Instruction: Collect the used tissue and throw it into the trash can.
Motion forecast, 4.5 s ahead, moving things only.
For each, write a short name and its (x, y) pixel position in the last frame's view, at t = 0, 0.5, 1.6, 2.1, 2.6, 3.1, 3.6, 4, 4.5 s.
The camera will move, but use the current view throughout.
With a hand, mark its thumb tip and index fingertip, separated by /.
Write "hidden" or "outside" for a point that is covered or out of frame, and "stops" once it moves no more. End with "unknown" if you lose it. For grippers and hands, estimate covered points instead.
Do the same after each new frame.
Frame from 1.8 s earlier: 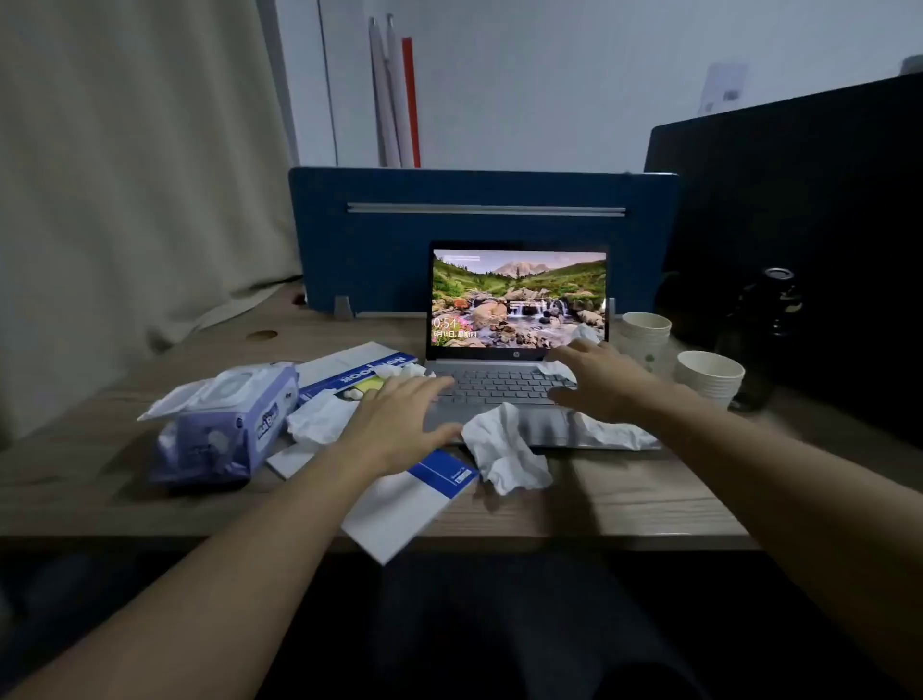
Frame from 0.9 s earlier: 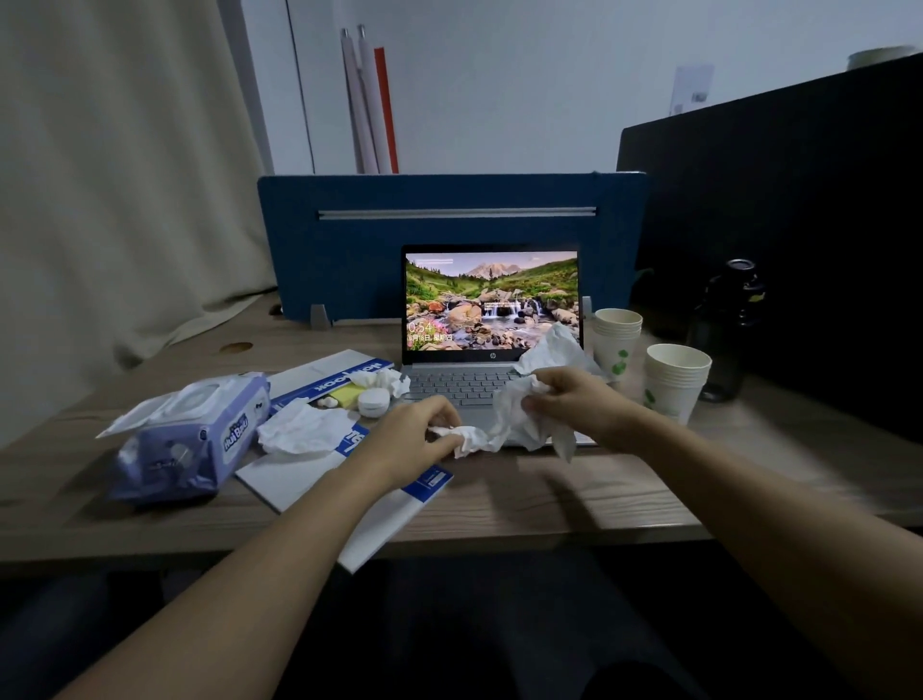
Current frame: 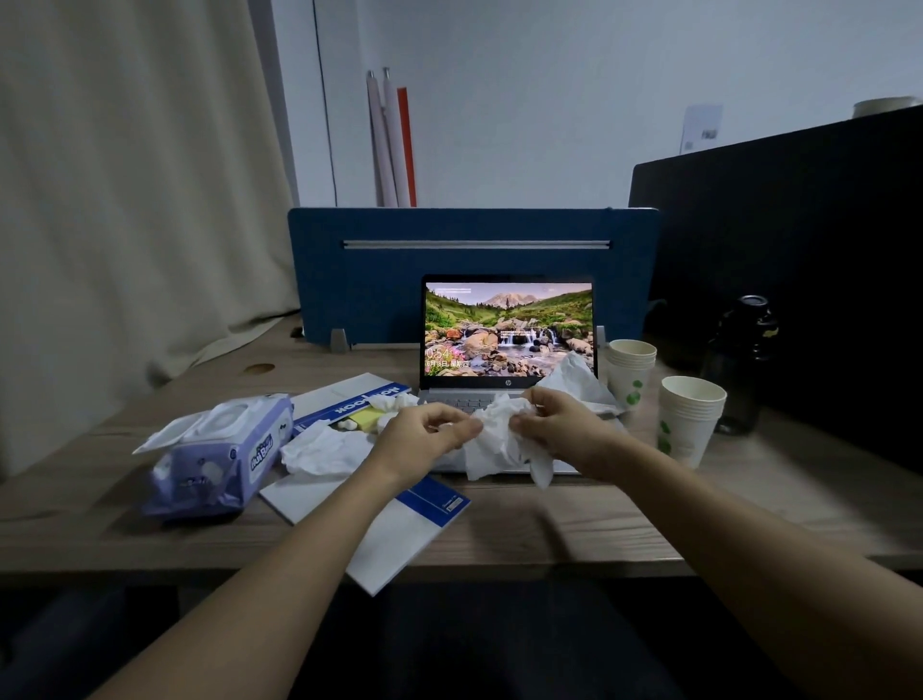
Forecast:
crumpled white tissue: (483, 440) (463, 437) (432, 428) (393, 436) (302, 381) (287, 366) (314, 370) (332, 353) (260, 356)
crumpled white tissue: (575, 382) (575, 382) (461, 405) (417, 419) hidden hidden hidden hidden hidden
small crumpled white tissue: (392, 403) (392, 403) (392, 403) (392, 403) (392, 403) (389, 402) (365, 364) (355, 363) hidden
left hand: (482, 420)/(475, 423) (445, 413)/(437, 409) (411, 399)/(423, 408) (382, 418)/(382, 413) (263, 369)/(255, 362) (236, 362)/(245, 356) (291, 353)/(297, 353) (321, 342)/(321, 348) (231, 345)/(222, 343)
right hand: (509, 418)/(512, 418) (548, 415)/(539, 414) (517, 421)/(474, 406) (473, 453)/(430, 444) (425, 399)/(406, 392) (404, 397)/(397, 391) (392, 358)/(388, 354) (361, 352)/(352, 346) (362, 405)/(356, 400)

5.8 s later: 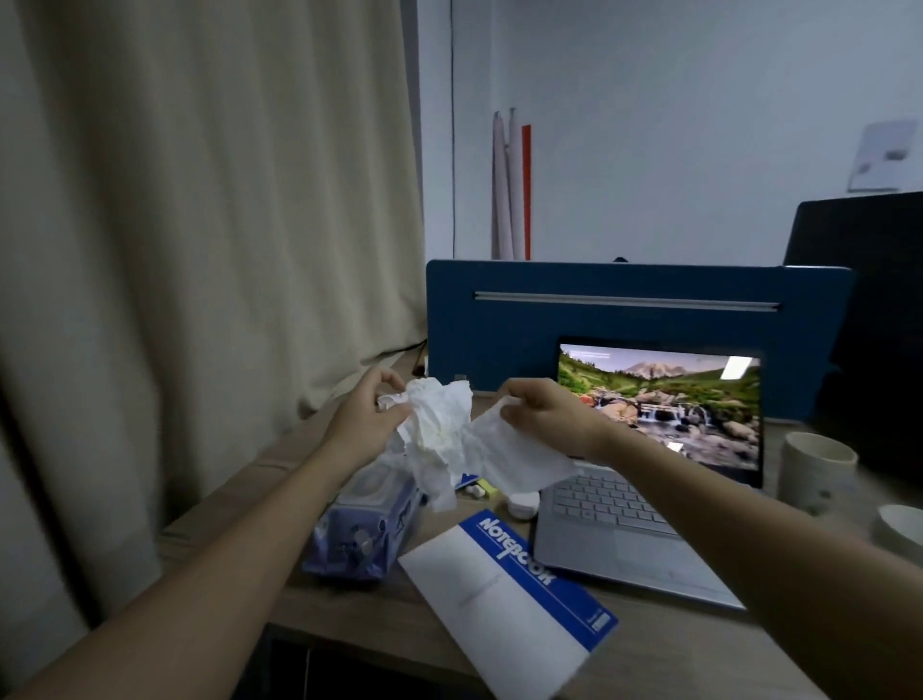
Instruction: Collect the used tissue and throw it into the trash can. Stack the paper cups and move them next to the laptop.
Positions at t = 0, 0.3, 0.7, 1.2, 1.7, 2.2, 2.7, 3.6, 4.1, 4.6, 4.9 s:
crumpled white tissue: (431, 432) (482, 453) (554, 488) (701, 608) outside outside outside outside outside hidden hidden
crumpled white tissue: (512, 450) (545, 481) hidden hidden hidden hidden hidden hidden hidden hidden hidden
stack of paper cups: (900, 535) (900, 535) (900, 535) (900, 535) (900, 535) (900, 535) (900, 535) (900, 535) (900, 535) (909, 563) (895, 524)
left hand: (408, 404)/(401, 390) (458, 410)/(451, 392) (517, 426)/(510, 406) (630, 493)/(620, 472) outside outside outside outside outside (921, 576)/(887, 523) (892, 516)/(870, 478)
right hand: (505, 403)/(494, 416) (517, 410)/(514, 420) (551, 433)/(550, 424) (662, 503)/(666, 502) outside outside outside outside outside outside (921, 525)/outside

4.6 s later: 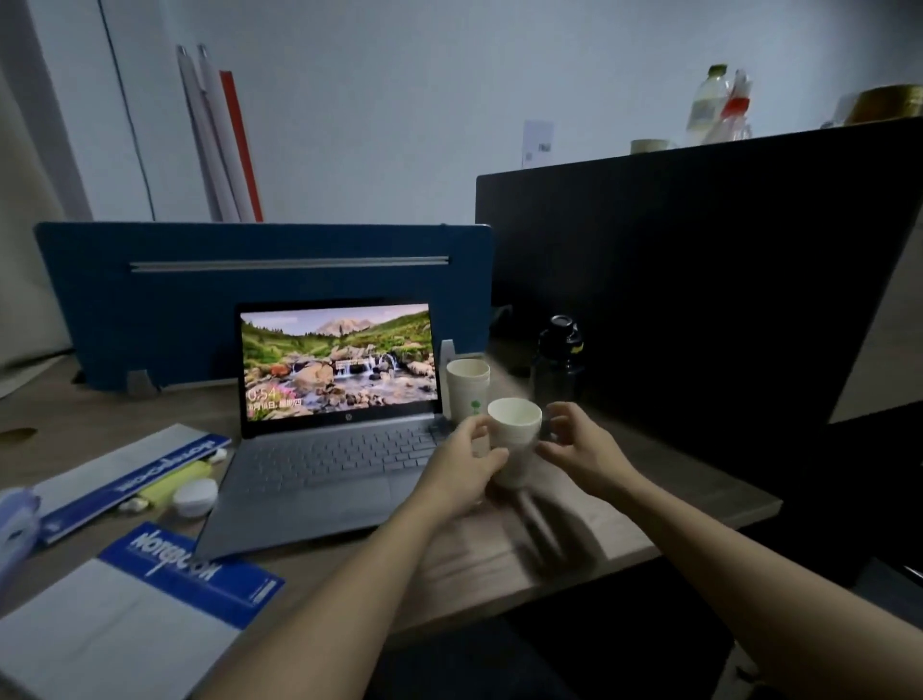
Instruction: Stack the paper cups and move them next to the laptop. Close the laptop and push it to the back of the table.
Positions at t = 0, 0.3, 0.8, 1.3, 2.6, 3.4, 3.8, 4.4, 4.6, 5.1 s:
stack of paper cups: (513, 439) (509, 413) (477, 319) (465, 368) (469, 375) stops
silver HP laptop: (343, 426) (343, 426) (343, 426) (343, 426) (343, 426) (353, 427) (348, 419) (346, 452) (348, 473) (349, 471)
left hand: (506, 446)/(493, 415) (497, 409)/(489, 384) (457, 310)/(457, 297) (449, 361)/(448, 347) (241, 366)/(246, 346) (285, 317)/(289, 296) (272, 315)/(284, 292) (252, 421)/(272, 395) (266, 487)/(275, 456) (273, 533)/(284, 495)
right hand: (531, 446)/(543, 413) (516, 410)/(524, 381) (483, 314)/(495, 291) (471, 366)/(480, 343) (363, 364)/(368, 332) (384, 319)/(394, 294) (390, 308)/(397, 288) (402, 393)/(409, 386) (410, 459)/(413, 438) (414, 510)/(408, 500)

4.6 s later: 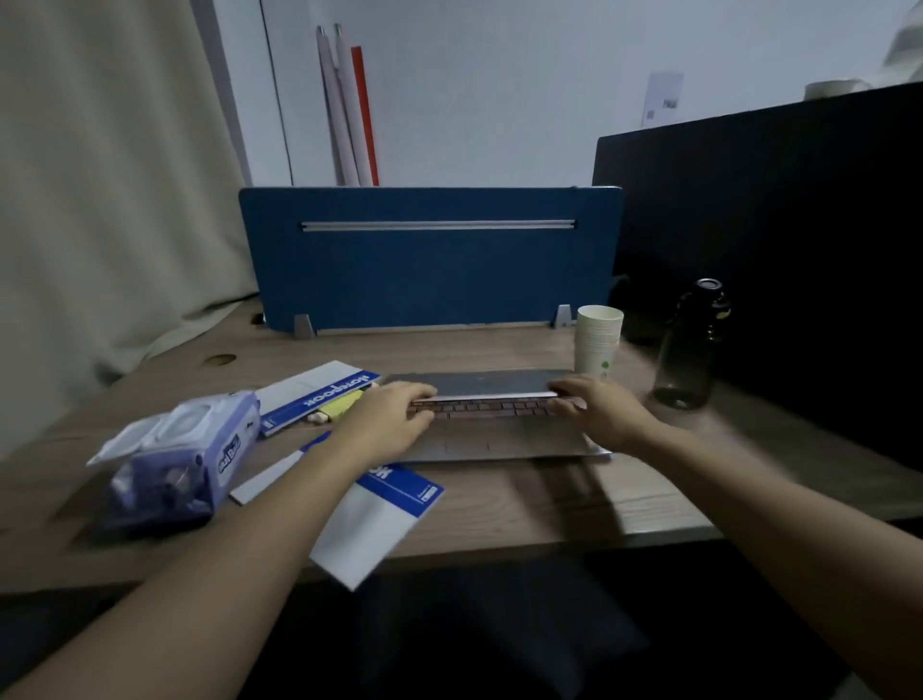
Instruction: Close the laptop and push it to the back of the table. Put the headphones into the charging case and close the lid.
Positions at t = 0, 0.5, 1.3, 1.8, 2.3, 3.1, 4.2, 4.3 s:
silver HP laptop: (490, 408) (488, 408) (472, 356) (470, 342) stops
white earbud charging case: (362, 410) (362, 410) (362, 410) (362, 410) (362, 410) (362, 410) (378, 398) (379, 396)
left hand: (431, 408)/(435, 386) (429, 449)/(435, 421) (424, 390)/(429, 367) (423, 375)/(429, 348) (453, 393)/(450, 386) (380, 444)/(374, 418) (388, 413)/(377, 382) (391, 410)/(377, 381)
right hand: (550, 401)/(550, 385) (548, 449)/(542, 439) (535, 390)/(518, 385) (526, 369)/(509, 366) (524, 393)/(521, 371) (490, 454)/(485, 446) (407, 395)/(392, 391) (403, 395)/(386, 394)

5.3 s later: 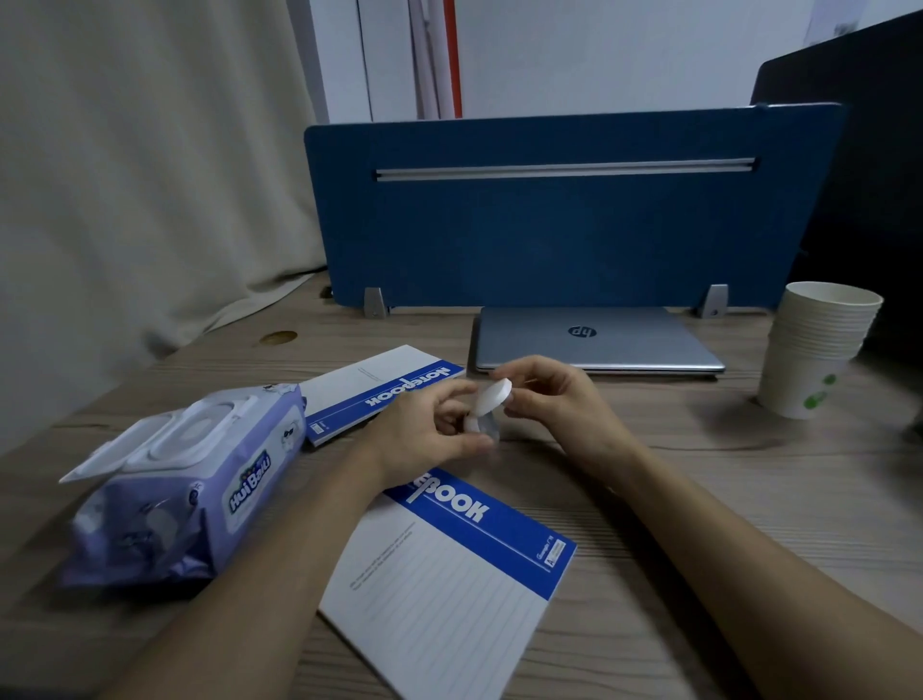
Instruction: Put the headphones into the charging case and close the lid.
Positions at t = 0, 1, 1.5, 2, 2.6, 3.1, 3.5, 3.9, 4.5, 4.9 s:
white earbud charging case: (486, 414) (532, 415) stops
white earbud: hidden (461, 388) (471, 393) (516, 396) (534, 407) (534, 417) stops
white earbud: (377, 426) (377, 426) (377, 426) (377, 426) (377, 426) (381, 424) (384, 423) (380, 426) (428, 412) (511, 396)
left hand: (491, 442)/(485, 378) (465, 385)/(468, 372) (476, 389)/(476, 382) (518, 400)/(522, 390) (536, 406)/(541, 398) (477, 380)/(489, 370) (382, 420)/(384, 402) (393, 425)/(382, 415) (439, 417)/(424, 404) (514, 406)/(503, 398)
right hand: (501, 395)/(491, 377) (558, 378)/(544, 365) (545, 386)/(533, 376) (539, 374)/(536, 390) (564, 353)/(540, 386) (560, 356)/(540, 392) (565, 360)/(541, 392) (569, 363)/(544, 393) (563, 364)/(544, 384) (552, 362)/(540, 384)

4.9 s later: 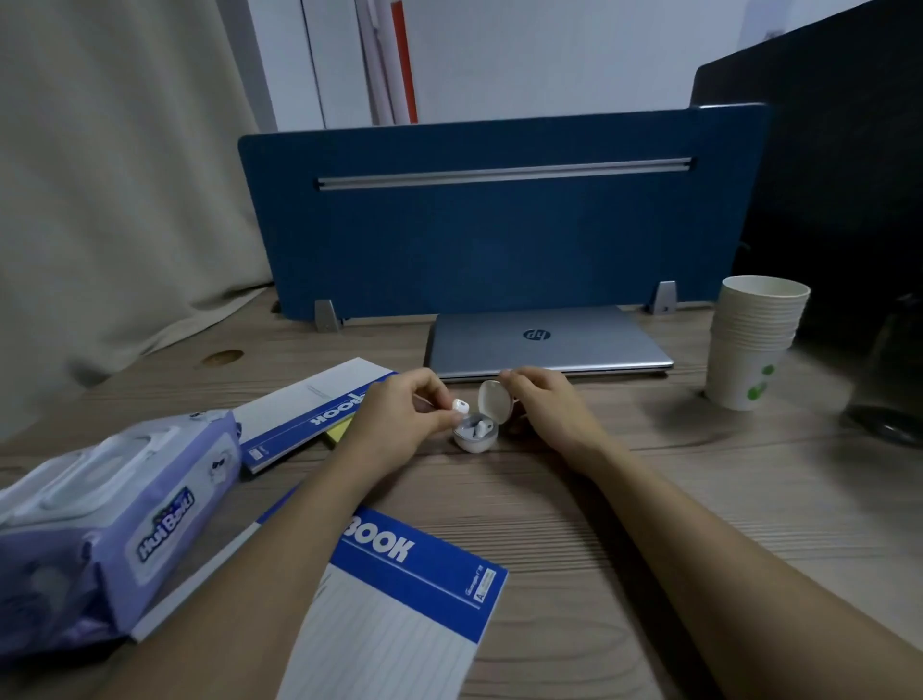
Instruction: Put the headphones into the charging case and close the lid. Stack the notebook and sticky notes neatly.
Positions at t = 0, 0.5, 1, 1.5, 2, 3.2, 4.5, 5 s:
white earbud charging case: (477, 430) (480, 432) (478, 430) (469, 435) (468, 439) (436, 460) stops
white earbud: (460, 407) (473, 420) (470, 422) hidden hidden hidden hidden hidden
purple wet wipes pack: (110, 520) (110, 520) (110, 520) (110, 520) (110, 520) (62, 514) (76, 478) (66, 479)
left hand: (463, 417)/(451, 409) (463, 423)/(469, 415) (438, 412)/(448, 399) (389, 396)/(407, 387) (366, 406)/(381, 393) (22, 474)/outside (92, 470)/(73, 419) (293, 437)/(291, 402)
right hand: (500, 369)/(491, 392) (500, 368)/(492, 397) (498, 369)/(484, 394) (460, 417)/(460, 408) (464, 409)/(458, 402) (349, 435)/(340, 425) (375, 467)/(372, 458) (415, 438)/(413, 433)

